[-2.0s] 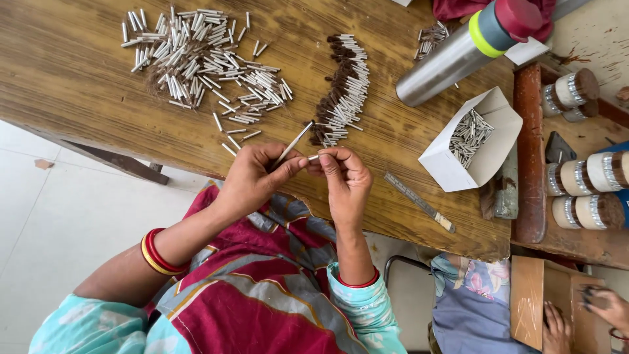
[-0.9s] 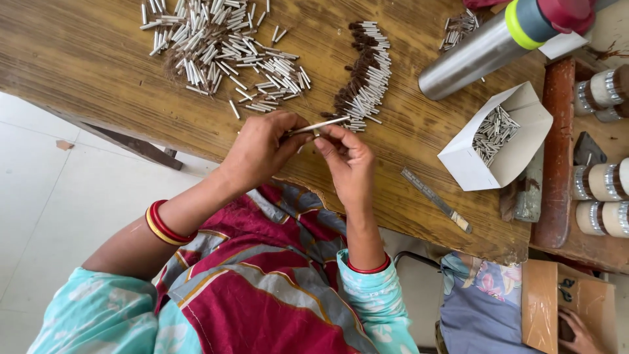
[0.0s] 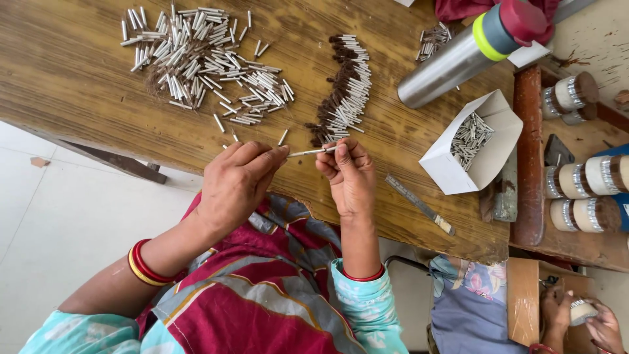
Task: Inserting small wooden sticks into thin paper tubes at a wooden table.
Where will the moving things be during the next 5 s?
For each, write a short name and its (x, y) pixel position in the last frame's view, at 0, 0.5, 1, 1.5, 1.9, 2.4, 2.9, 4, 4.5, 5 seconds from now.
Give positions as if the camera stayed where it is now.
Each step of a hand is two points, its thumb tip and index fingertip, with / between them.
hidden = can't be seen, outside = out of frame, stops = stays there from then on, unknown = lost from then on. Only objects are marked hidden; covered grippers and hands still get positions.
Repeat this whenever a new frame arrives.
thin wooden stick: (300, 153) (306, 159) (311, 163) (297, 151) (298, 156) (311, 188) (303, 142) (311, 161) (301, 162) (278, 164)
small white tube with brown tuft: (331, 148) (335, 153) (340, 160) (319, 168) (319, 172) (331, 161) (333, 145) hidden hidden hidden
small white tube with brown tuft: (283, 137) (283, 137) (283, 137) (283, 137) (283, 137) (283, 137) hidden (335, 157) (311, 167) (334, 139)
left hand: (278, 167)/(287, 150) (283, 170)/(291, 156) (290, 174)/(297, 162) (304, 172)/(308, 176) (304, 176)/(305, 175) (303, 190)/(301, 179) (285, 153)/(286, 143) (289, 175)/(300, 157) (302, 174)/(301, 172) (259, 168)/(267, 157)
right hand: (342, 148)/(340, 145) (346, 151)/(343, 148) (343, 160)/(340, 157) (320, 171)/(321, 161) (332, 166)/(328, 168) (336, 162)/(328, 159) (336, 152)/(336, 141) (345, 158)/(341, 152) (319, 164)/(317, 162) (336, 145)/(336, 138)

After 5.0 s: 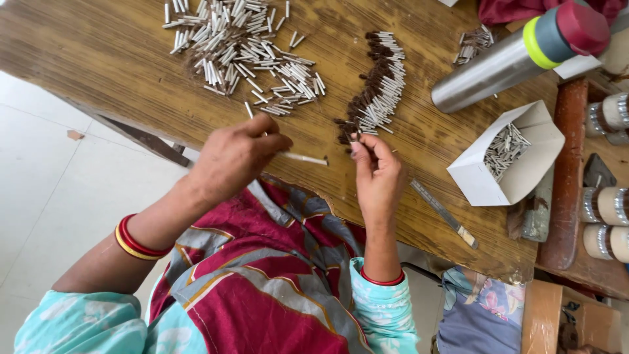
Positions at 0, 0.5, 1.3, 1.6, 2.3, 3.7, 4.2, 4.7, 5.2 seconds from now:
thin wooden stick: (298, 157) (311, 137) (318, 153) (325, 154) (317, 148) hidden (259, 325) (279, 321) (258, 268)
small white tube with brown tuft: (356, 137) (342, 140) hidden hidden hidden hidden hidden hidden hidden
small white tube with brown tuft: hidden hidden (355, 144) (357, 148) (331, 158) (339, 126) (320, 98) (327, 93) hidden
left hand: (278, 159)/(287, 149) (285, 143)/(289, 132) (295, 167)/(303, 150) (302, 167)/(310, 152) (317, 166)/(318, 171) (211, 300)/(221, 299) (165, 249)/(174, 248) (161, 224)/(168, 221) (166, 213)/(172, 204)
right hand: (357, 143)/(358, 136) (342, 152)/(346, 139) (361, 149)/(356, 144) (361, 152)/(356, 146) (333, 164)/(334, 150) (337, 138)/(340, 129) (324, 103)/(325, 99) (333, 96)/(332, 94) (263, 100)/(263, 94)

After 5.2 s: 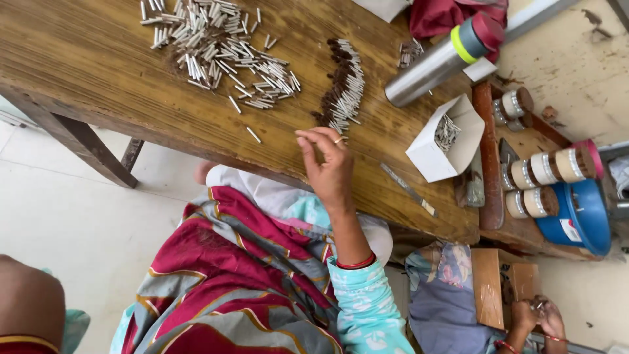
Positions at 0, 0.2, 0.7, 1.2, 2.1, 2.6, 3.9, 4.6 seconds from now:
thin wooden stick: (287, 306) (283, 282) (270, 209) (308, 205) (365, 199) (360, 203) (332, 138) (359, 174)
small white tube with brown tuft: (254, 134) (254, 134) (254, 134) (303, 155) (383, 189) (387, 197) (387, 181) hidden
left hand: (220, 255)/(224, 245) (222, 264)/(224, 252) (277, 193)/(280, 179) (324, 177)/(319, 153) (340, 210)/(352, 197) (342, 209)/(347, 200) (308, 139)/(313, 136) (350, 184)/(353, 175)
right hand: (302, 137)/(302, 132) (273, 124)/(271, 105) (324, 165)/(330, 161) (348, 197)/(339, 176) (389, 191)/(385, 186) (393, 199)/(390, 194) (388, 186)/(392, 174) (362, 176)/(362, 171)

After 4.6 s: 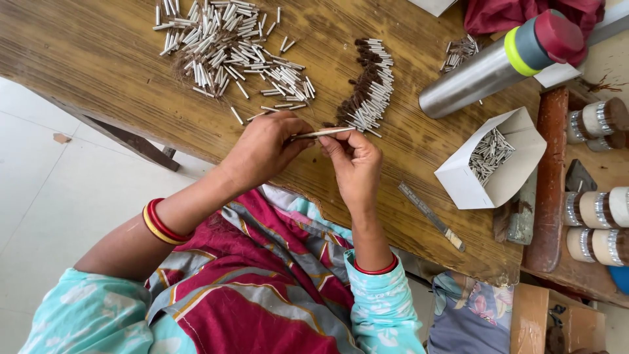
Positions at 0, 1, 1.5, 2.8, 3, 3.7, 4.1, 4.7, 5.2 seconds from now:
thin wooden stick: (316, 134) (319, 154) (313, 148) (298, 85) (323, 127) (313, 146) (303, 137) (300, 133) (321, 159)
small white tube with brown tuft: (316, 139) (350, 151) (328, 160) (339, 144) hidden hidden hidden hidden hidden
small white tube with brown tuft: hidden hidden hidden hidden (317, 133) (350, 143) (312, 164) (307, 173) (351, 156)
left hand: (307, 145)/(311, 135) (292, 162)/(303, 150) (314, 169)/(316, 174) (273, 94)/(272, 88) (308, 137)/(321, 102) (291, 155)/(297, 141) (310, 157)/(308, 155) (291, 151)/(300, 140) (297, 169)/(307, 154)
right hand: (323, 137)/(324, 132) (347, 151)/(343, 149) (344, 155)/(339, 154) (336, 148)/(339, 138) (320, 139)/(321, 132) (354, 146)/(351, 142) (312, 170)/(314, 157) (309, 177)/(308, 170) (355, 157)/(351, 155)

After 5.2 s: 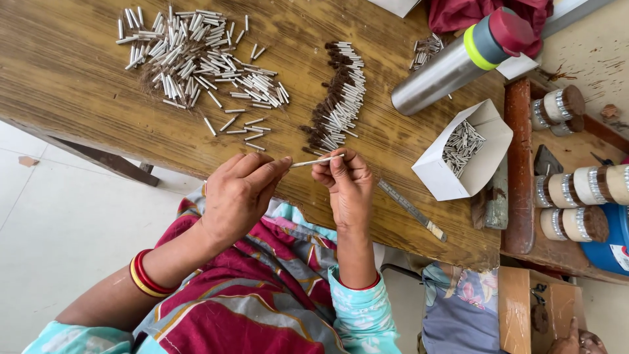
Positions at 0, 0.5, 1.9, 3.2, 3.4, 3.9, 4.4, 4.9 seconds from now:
thin wooden stick: (303, 163) (282, 155) (294, 149) (285, 153) (271, 136) (274, 97) (276, 115) (298, 154)
small white tube with brown tuft: (333, 157) (304, 165) hidden hidden hidden hidden hidden hidden
small white tube with brown tuft: hidden hidden (305, 166) (308, 161) (326, 133) (312, 143) hidden hidden
small white tube with brown tuft: hidden hidden hidden hidden hidden hidden (296, 158) (329, 146)
left hand: (280, 175)/(288, 160) (290, 174)/(293, 177) (278, 161)/(281, 148) (295, 173)/(291, 173) (254, 138)/(258, 129) (263, 112)/(268, 91) (268, 134)/(281, 130) (276, 166)/(281, 151)
right hand: (337, 159)/(332, 156) (316, 163)/(312, 161) (310, 166)/(308, 161) (311, 162)/(305, 159) (325, 140)/(323, 130) (312, 144)/(310, 135) (299, 158)/(298, 154) (333, 147)/(329, 143)

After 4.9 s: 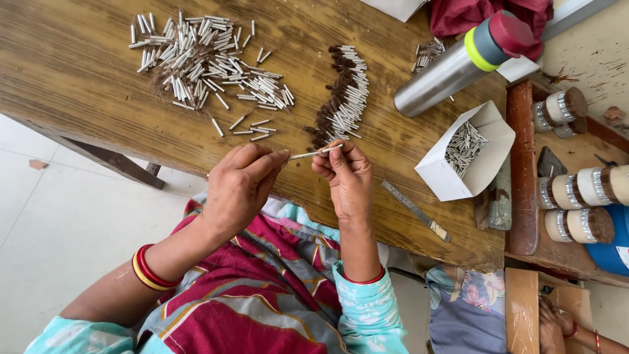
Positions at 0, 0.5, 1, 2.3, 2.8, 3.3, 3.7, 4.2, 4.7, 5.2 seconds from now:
thin wooden stick: (302, 155) (286, 150) (283, 147) (272, 133) (302, 157) (298, 166) (282, 148) (294, 162) (271, 121) (271, 141)
small white tube with brown tuft: (331, 148) (309, 159) (310, 158) hidden hidden hidden hidden hidden hidden hidden
small white tube with brown tuft: (238, 122) (238, 122) (238, 122) (297, 167) (332, 147) (334, 152) (308, 163) (322, 160) (343, 128) hidden
left hand: (280, 167)/(286, 153) (295, 168)/(299, 168) (295, 167)/(297, 170) (277, 148)/(275, 122) (281, 169)/(288, 154) (281, 175)/(282, 168) (295, 169)/(298, 173) (295, 175)/(289, 172) (253, 124)/(257, 124) (294, 146)/(298, 148)
right hand: (336, 150)/(332, 146) (309, 163)/(307, 159) (320, 158)/(315, 148) (298, 170)/(300, 165) (337, 151)/(332, 147) (336, 156)/(334, 151) (321, 159)/(318, 158) (329, 157)/(322, 156) (345, 135)/(346, 121) (298, 161)/(303, 150)

